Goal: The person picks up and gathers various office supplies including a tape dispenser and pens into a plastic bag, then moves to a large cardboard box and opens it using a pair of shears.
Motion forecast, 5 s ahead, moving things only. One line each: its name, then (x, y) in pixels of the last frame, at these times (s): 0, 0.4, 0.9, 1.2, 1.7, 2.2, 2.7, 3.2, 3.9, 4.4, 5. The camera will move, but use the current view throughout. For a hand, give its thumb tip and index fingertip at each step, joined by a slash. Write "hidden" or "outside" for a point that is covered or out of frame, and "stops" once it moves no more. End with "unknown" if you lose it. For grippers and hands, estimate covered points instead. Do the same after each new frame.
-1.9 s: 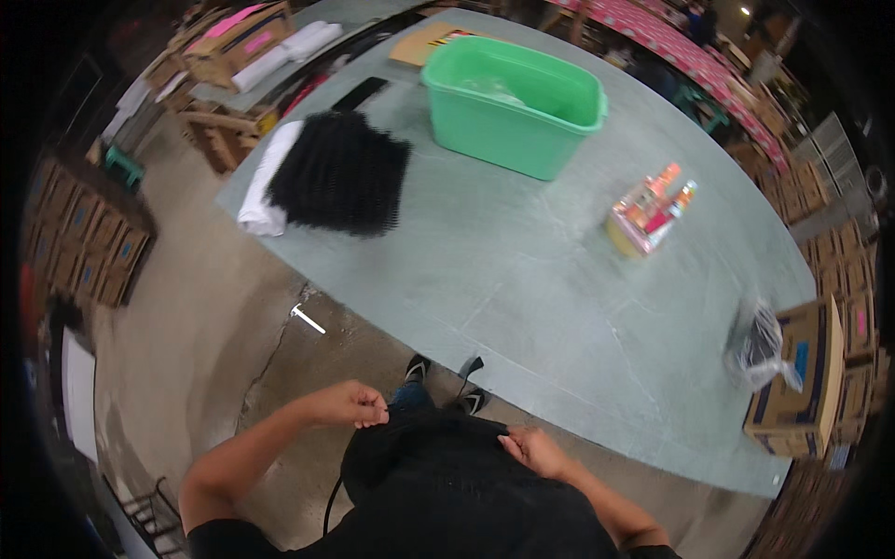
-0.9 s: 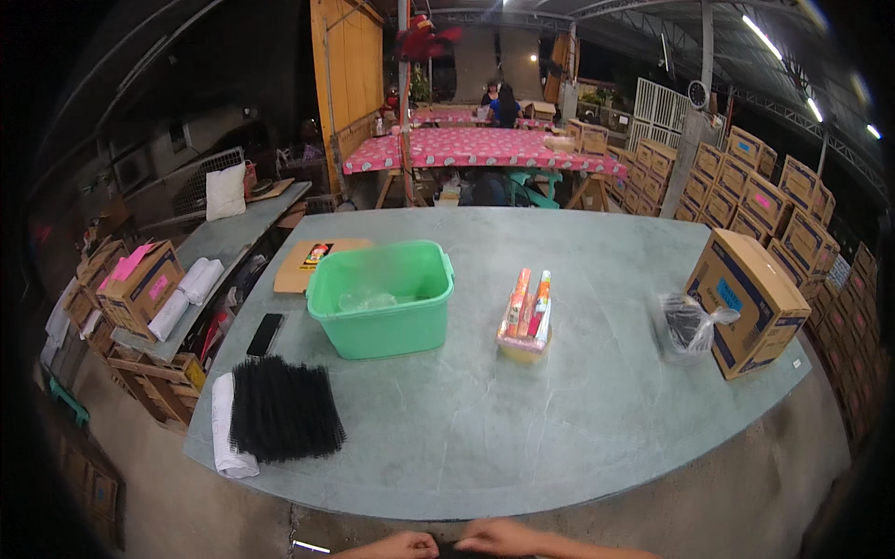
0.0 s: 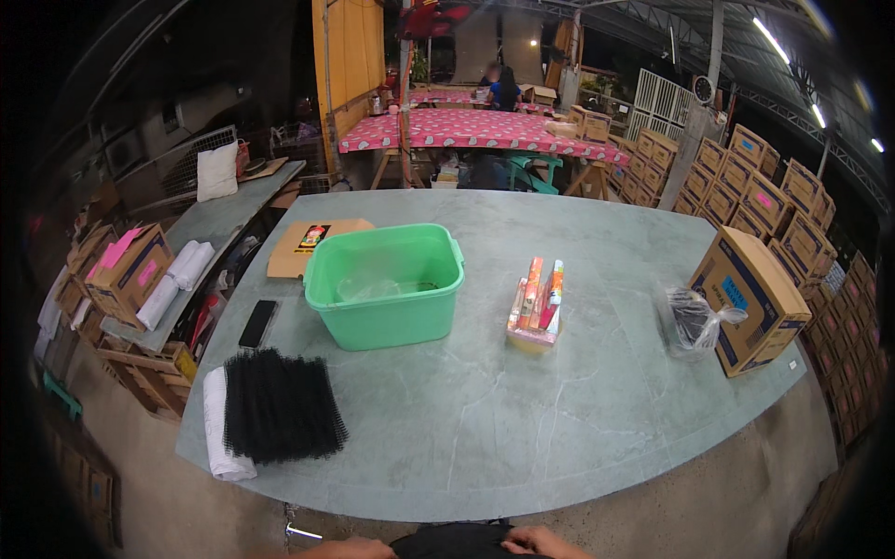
green plastic bin: (385, 285) (385, 285) (385, 285) (385, 285) (385, 285) (415, 288) (407, 252) (409, 239) stops
bundle of colorful packets: (537, 303) (537, 303) (537, 303) (537, 303) (537, 303) (537, 303) (537, 303) (536, 310) (363, 328) (374, 276) (374, 276)
roll of packing tape: (530, 344) (530, 344) (530, 344) (530, 344) (530, 344) (530, 344) (530, 344) (511, 348) (486, 354) (455, 402) (455, 402)
left hand: outside outside outside outside (433, 415)/(435, 389) (479, 332)/(469, 322) (421, 279)/(416, 270) (552, 303)/(543, 273) (345, 330)/(359, 296) (460, 375)/(484, 354) outside
right hand: (509, 544)/(514, 548) outside outside outside (561, 558)/(555, 556) (625, 353)/(613, 385) (580, 315)/(588, 294) (559, 359)/(566, 342) (507, 361)/(516, 339) (509, 432)/(522, 414) outside

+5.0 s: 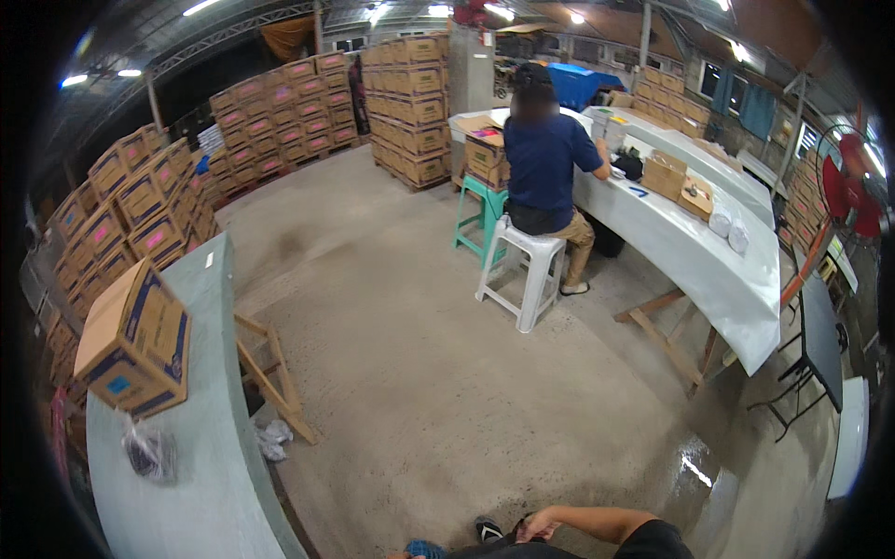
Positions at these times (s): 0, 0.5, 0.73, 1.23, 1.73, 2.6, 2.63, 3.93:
clear plastic bag: (148, 450) (148, 450) (148, 450) (148, 450) (148, 450) (148, 450) (148, 450) (182, 473)
left hand: (416, 553)/(413, 549) (338, 481)/(344, 482) (313, 422)/(313, 428) (299, 345)/(299, 350) (269, 317)/(271, 321) (277, 309)/(278, 319) (282, 308)/(284, 319) (355, 398)/(360, 411)
right hand: (515, 543)/(525, 543) (440, 449)/(440, 452) (413, 376)/(414, 383) (335, 320)/(343, 326) (356, 288)/(359, 294) (157, 282)/(151, 287) (159, 298)/(155, 304) (193, 460)/(185, 462)

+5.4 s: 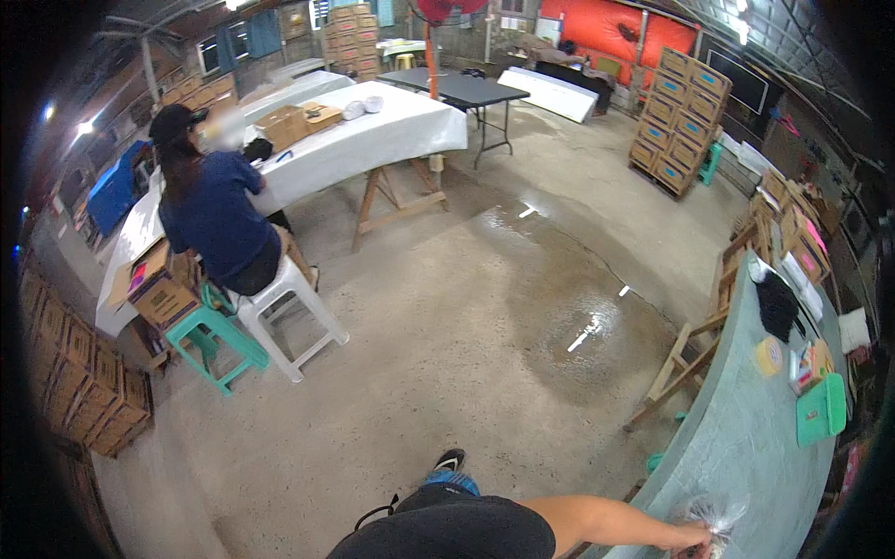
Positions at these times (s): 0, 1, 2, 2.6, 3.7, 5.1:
clear plastic bag: (710, 523) (697, 536) (706, 537) (715, 506) (710, 488) (701, 496)
clear plastic tray of tools: hidden (684, 551) (678, 554) (652, 555) (652, 555) (676, 552)
black rounded plastic piece: hidden hidden (701, 546) (735, 509) stops
left hand: (698, 555)/(708, 543) (722, 547)/(731, 534) (667, 540)/(667, 532) (743, 485)/(756, 483) (725, 489)/(719, 500) (719, 486)/(718, 488)
right hand: (702, 545)/(694, 537) outside outside outside (690, 488)/(697, 493) (671, 554)/outside

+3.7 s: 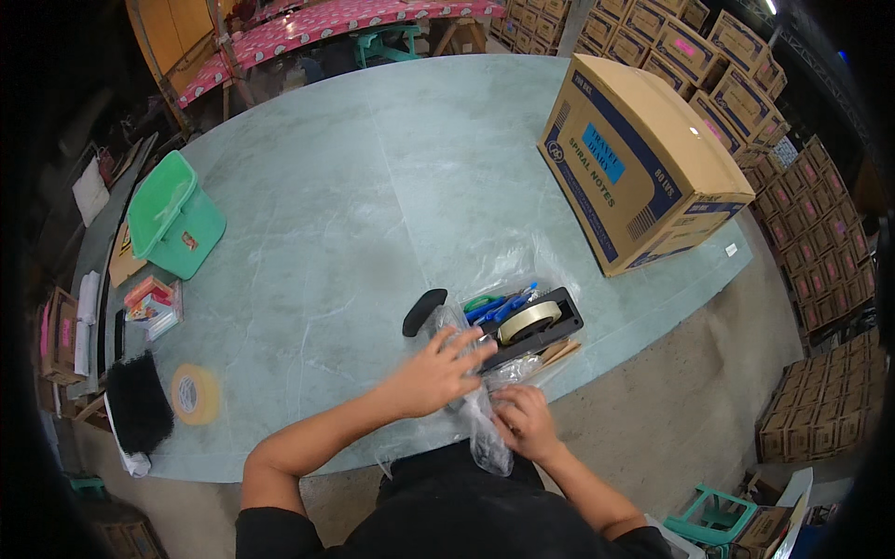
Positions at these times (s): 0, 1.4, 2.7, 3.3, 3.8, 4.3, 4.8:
clear plastic bag: (487, 405) (456, 376) (468, 322) (430, 383) (430, 383) (446, 391) (395, 455)
clear plastic tray of tools: (520, 335) (495, 311) (592, 266) (348, 306) (244, 371) (207, 362) (207, 362)
black tape dispenser: (529, 326) (505, 289) (612, 238) (382, 260) (274, 345) (254, 331) (265, 330)
left hand: (463, 383)/(479, 376) (416, 361)/(418, 359) (403, 335)/(404, 326) (250, 359)/(254, 346) (266, 402)/(271, 389) (182, 329)/(185, 325) (242, 306)/(245, 290)
right hand: (497, 417)/(498, 408) (531, 332)/(534, 306) (640, 305)/(633, 288) (439, 324)/(420, 298) (322, 364)/(312, 344) (422, 411)/(434, 393) (383, 474)/(374, 459)

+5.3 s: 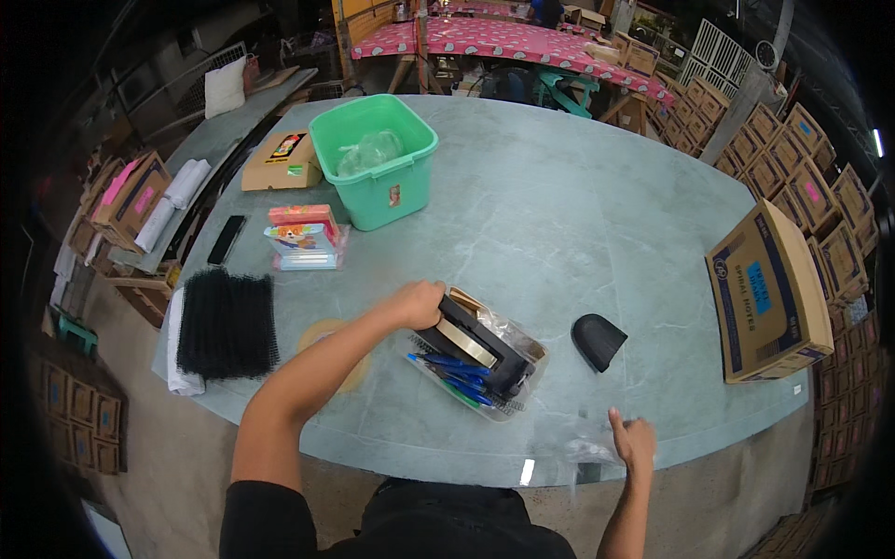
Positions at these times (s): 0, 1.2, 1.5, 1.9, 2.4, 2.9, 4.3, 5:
clear plastic bag: (590, 444) (561, 437) (518, 473) (535, 534) outside (716, 555) (689, 437) (593, 435)
black tape dispenser: (473, 344) (351, 285) (456, 314) (654, 421) (770, 444) (797, 392) (798, 378) (798, 378)
blue-handled cutters: hidden hidden hidden hidden hidden hidden (513, 367) (516, 346)
left hand: (436, 313)/(433, 299) (309, 230)/(309, 207) (422, 237)/(430, 208) (683, 365)/(696, 347) (791, 410)/(794, 403) (810, 363)/(809, 360) (509, 371)/(508, 353) (501, 320)/(496, 321)
right hand: (613, 417)/(622, 431) (587, 355)/(599, 339) (542, 399)/(538, 370) (539, 549)/(537, 533) outside (725, 532)/(719, 532) (690, 438)/(692, 437) (604, 410)/(597, 412)

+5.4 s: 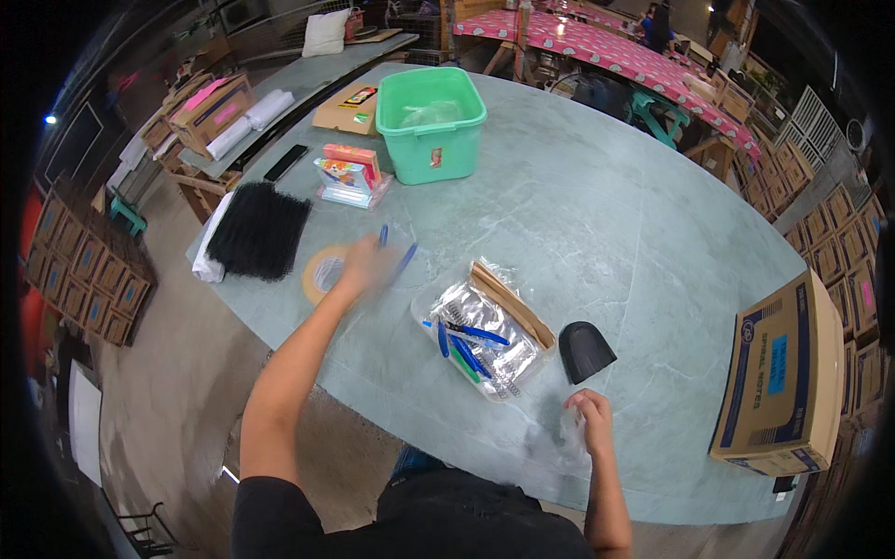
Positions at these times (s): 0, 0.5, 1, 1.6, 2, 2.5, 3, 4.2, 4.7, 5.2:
clear plastic bag: (559, 444) (493, 489) (532, 427) (515, 419) (510, 420) (513, 421) (500, 447) stops
clear plastic tray of tools: (484, 333) (484, 333) (484, 333) (484, 333) (484, 333) (484, 333) (485, 329) (512, 359) (510, 358) (499, 349)
blue-handled cutters: (392, 263) (385, 262) (385, 262) (385, 262) (385, 262) (385, 262) (385, 262) (382, 342) (399, 320) (419, 283)
blue-handled cutters: (453, 344) (453, 344) (462, 355) (459, 302) (459, 303) (427, 244) (413, 278) stops
left hand: (394, 254)/(384, 251) (483, 331)/(489, 327) (441, 357)/(456, 347) (450, 270)/(457, 277) (448, 272)/(456, 281) (418, 228)/(418, 230) (412, 253)/(412, 242) (394, 332)/(414, 322) (393, 348)/(400, 319) (421, 327)/(426, 294)
right hand: (574, 405)/(567, 410) outside/(463, 546) (563, 391)/(556, 387) (549, 384)/(543, 379) (545, 386)/(540, 383) (559, 382)/(548, 383) (535, 384)/(541, 368) (548, 416)/(557, 404) (548, 417)/(559, 403) (528, 416)/(539, 405)

